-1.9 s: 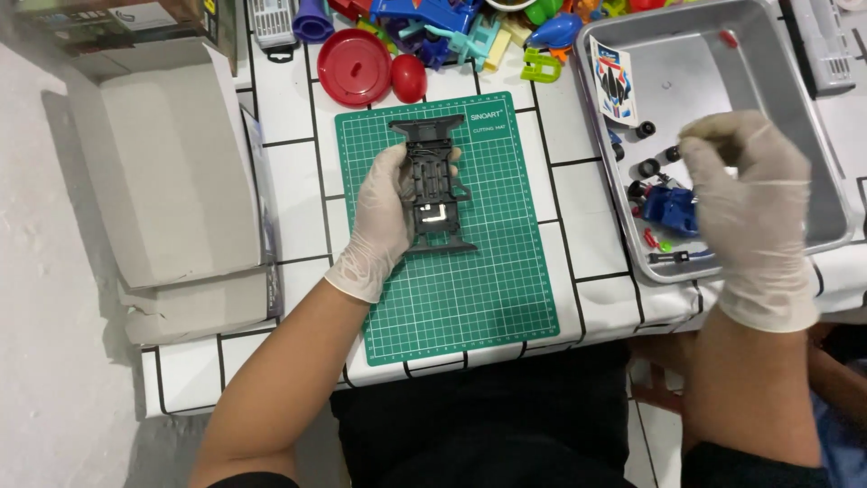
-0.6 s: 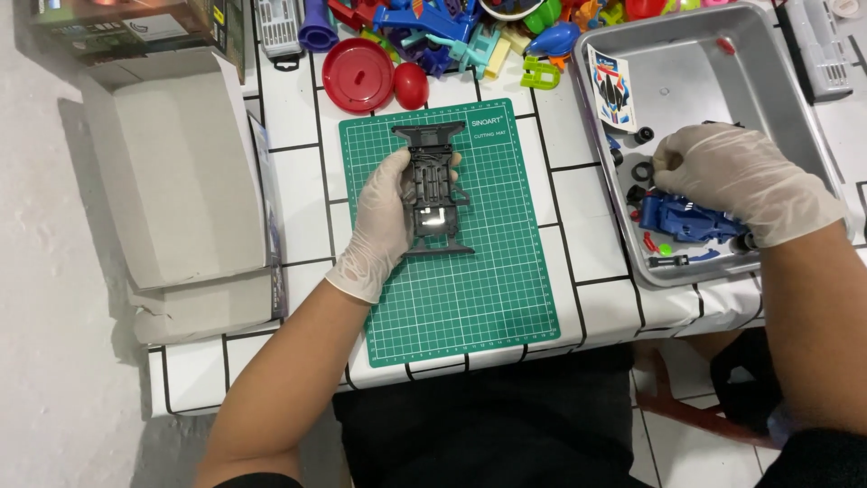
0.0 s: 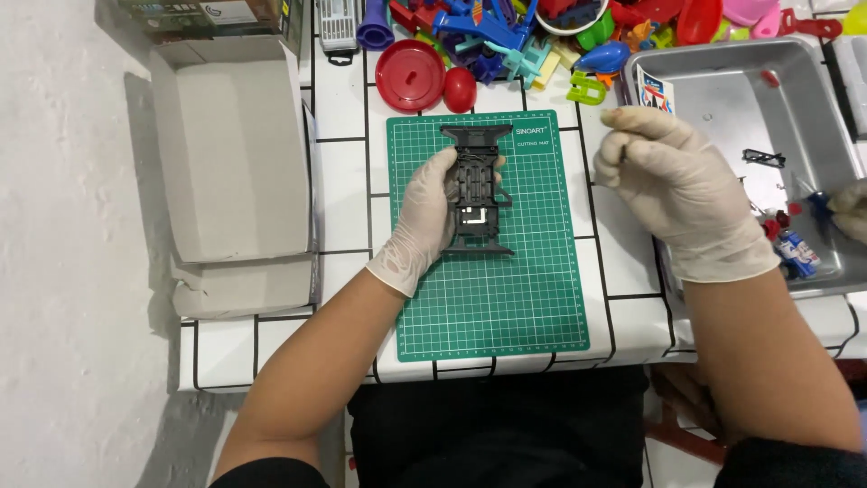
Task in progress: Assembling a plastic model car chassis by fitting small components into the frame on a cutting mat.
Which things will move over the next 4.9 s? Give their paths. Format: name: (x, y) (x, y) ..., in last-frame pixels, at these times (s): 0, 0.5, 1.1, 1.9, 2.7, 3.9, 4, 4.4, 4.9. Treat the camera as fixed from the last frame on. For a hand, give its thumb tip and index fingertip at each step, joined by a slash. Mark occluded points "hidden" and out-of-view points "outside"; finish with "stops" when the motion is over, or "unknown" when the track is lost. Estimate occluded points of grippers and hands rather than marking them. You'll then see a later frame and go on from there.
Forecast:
tiny dark chassis component: (625, 152) (518, 144) (488, 153) (481, 155) stops
left hand: (452, 148)/(487, 143) (447, 146)/(485, 147) (470, 155)/(484, 148) (472, 155)/(485, 146) (467, 152)/(482, 141) (471, 152)/(484, 139) stops
right hand: (627, 151)/(610, 118) (524, 141)/(518, 134) (495, 154)/(492, 149) stops

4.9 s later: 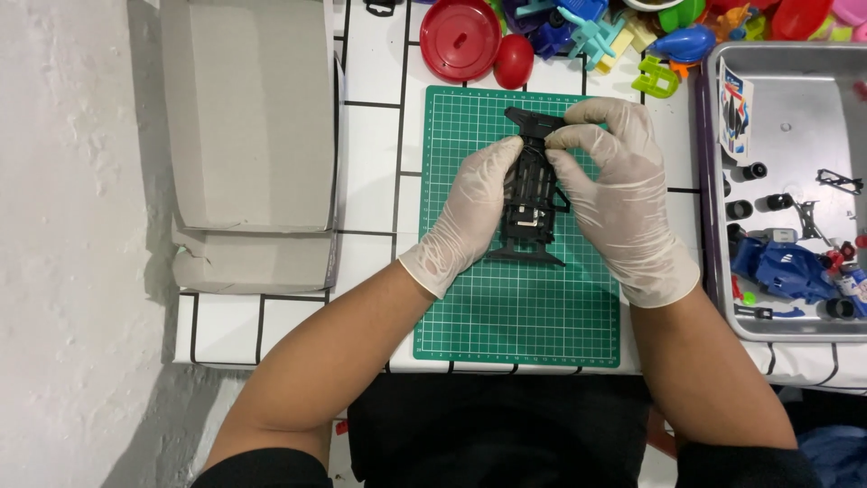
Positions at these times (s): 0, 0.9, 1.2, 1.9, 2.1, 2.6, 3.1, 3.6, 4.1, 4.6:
black model car chassis: (530, 188) (528, 193) (529, 194) (529, 196) (528, 197) (529, 199) (534, 210) (532, 194) stops
left hand: (528, 148)/(543, 134) (559, 139)/(539, 135) (557, 145)/(547, 141) (540, 151)/(549, 149) (541, 149)/(552, 148) (532, 154)/(545, 158) (545, 161)/(555, 168) (542, 149)/(548, 149) (559, 147)/(548, 137) (524, 141)/(537, 138)
right hand: (551, 147)/(551, 146) (543, 168)/(555, 122) (551, 164)/(560, 125) (548, 165)/(547, 142) (545, 165)/(543, 143) (544, 169)/(541, 149) (551, 166)/(556, 161) (573, 162)/(565, 132) (573, 156)/(570, 122) (580, 155)/(583, 109)

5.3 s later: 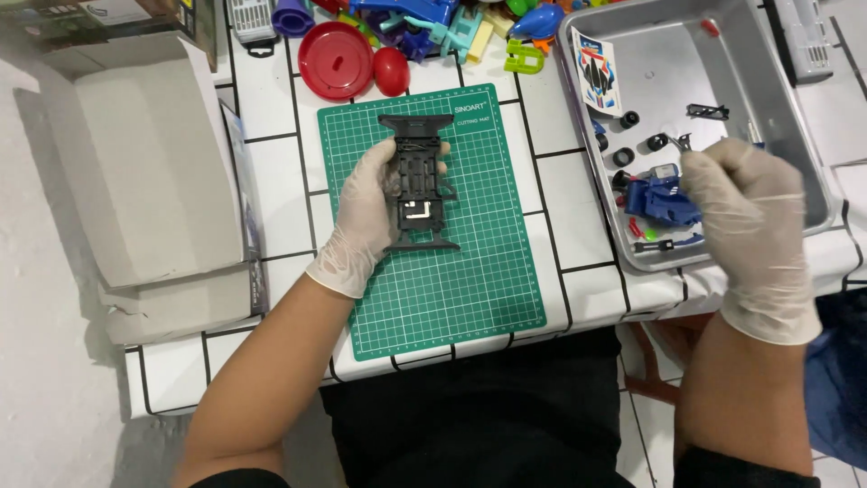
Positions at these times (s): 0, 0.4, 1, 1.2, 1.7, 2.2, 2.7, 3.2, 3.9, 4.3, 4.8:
black plastic gear cover: (707, 113) (707, 113) (707, 113) (707, 113) (711, 112) (701, 79) (518, 98) (436, 103) (438, 118) (447, 118) (401, 133)
blue model car body shell: (665, 202) (665, 202) (692, 190) (681, 212) (676, 200) stops
left hand: (391, 140)/(432, 135) (392, 138)/(430, 132) (393, 138)/(432, 132) (393, 138)/(431, 132) (392, 139)/(430, 135) (393, 139)/(431, 133) (388, 139)/(428, 137) (389, 132)/(410, 123) (381, 134)/(421, 133) (383, 136)/(424, 134) (382, 137)/(416, 131)
right hand: (688, 158)/(688, 185) (682, 237)/(658, 223) (760, 187)/(746, 152) (757, 180)/(730, 168) (701, 128)/(696, 105) (715, 70)/(710, 62) (524, 119)/(508, 92) (426, 122)/(427, 82) (439, 138)/(435, 116) (452, 135)/(441, 122) (422, 145)/(411, 123)

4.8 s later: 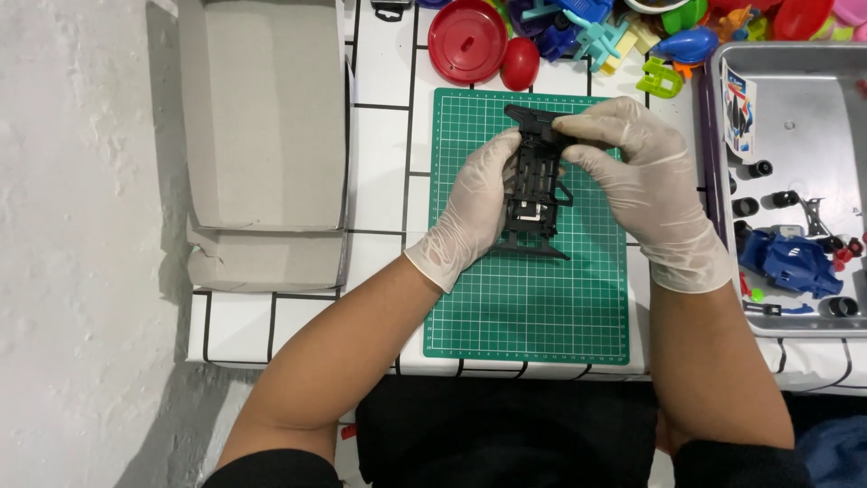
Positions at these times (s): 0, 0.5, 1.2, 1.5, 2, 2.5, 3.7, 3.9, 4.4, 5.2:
black model car chassis: (535, 183) (534, 183) (534, 183) (534, 181) (535, 180) (535, 181) (536, 179) (537, 179) (537, 179) (553, 164)
black plastic gear cover: (546, 133) (542, 134) (541, 135) (539, 134) (540, 134) (539, 133) (548, 126) (548, 127) (549, 129) (570, 128)
left hand: (514, 132)/(548, 133) (516, 133)/(546, 138) (515, 131)/(549, 140) (515, 129)/(548, 141) (517, 130)/(550, 135) (513, 126)/(548, 135) (536, 130)/(530, 126) (541, 128)/(533, 120) (540, 131)/(528, 119) (543, 141)/(539, 123)
right hand: (563, 150)/(560, 125) (555, 144)/(551, 123) (551, 141)/(547, 123) (558, 140)/(548, 122) (557, 143)/(549, 123) (560, 143)/(549, 123) (573, 133)/(564, 130) (560, 138)/(566, 137) (563, 136)/(561, 139) (571, 148)/(582, 135)

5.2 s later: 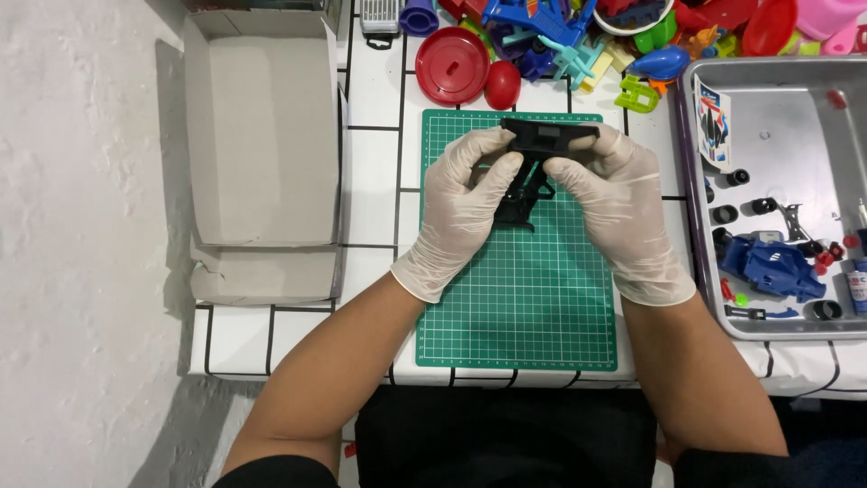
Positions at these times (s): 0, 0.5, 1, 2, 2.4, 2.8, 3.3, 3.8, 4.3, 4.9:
black model car chassis: (528, 176) (526, 184) (524, 200) (519, 188) (511, 189) (509, 188) (508, 187) (510, 186) (508, 185) (514, 195)
black plastic gear cover: (540, 142) (539, 140) (526, 153) (524, 148) (519, 145) (519, 142) (522, 141) (523, 141) (523, 140) (530, 152)
left hand: (516, 155)/(512, 139) (520, 154)/(513, 132) (512, 151)/(510, 164) (503, 137)/(503, 153) (505, 133)/(506, 149) (504, 135)/(503, 154) (507, 137)/(505, 155) (510, 132)/(510, 145) (511, 128)/(524, 145) (514, 143)/(521, 147)
right hand: (545, 161)/(554, 149) (550, 160)/(555, 146) (540, 165)/(539, 161) (559, 144)/(548, 128) (535, 160)/(538, 129) (536, 155)/(541, 138) (538, 154)/(543, 133) (539, 154)/(542, 135) (535, 160)/(540, 138) (527, 174)/(535, 143)

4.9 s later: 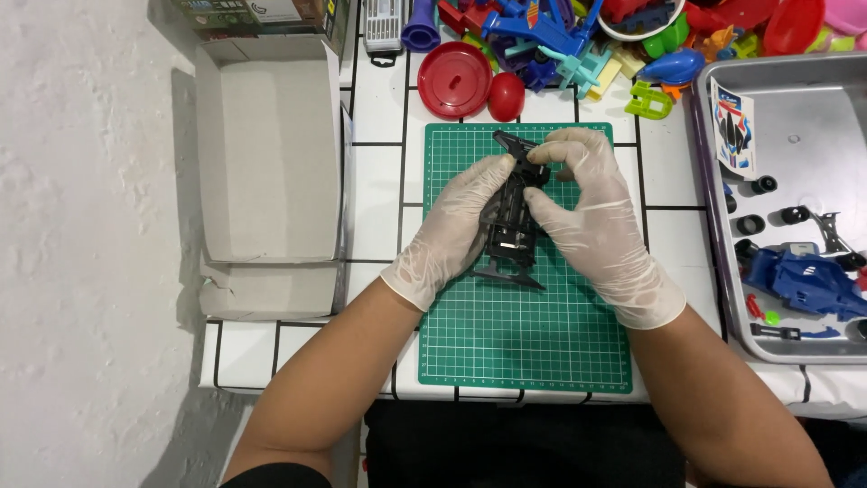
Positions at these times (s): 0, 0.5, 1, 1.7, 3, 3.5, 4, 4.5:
left hand: (512, 159)/(521, 162) (514, 157)/(521, 162) (519, 159)/(525, 167) (507, 164)/(516, 158) (500, 165)/(515, 158) (499, 168)/(514, 163) stops
right hand: (527, 190)/(533, 158) (532, 188)/(531, 160) (532, 188)/(531, 164) (557, 176)/(534, 161) (555, 171)/(531, 159) stops

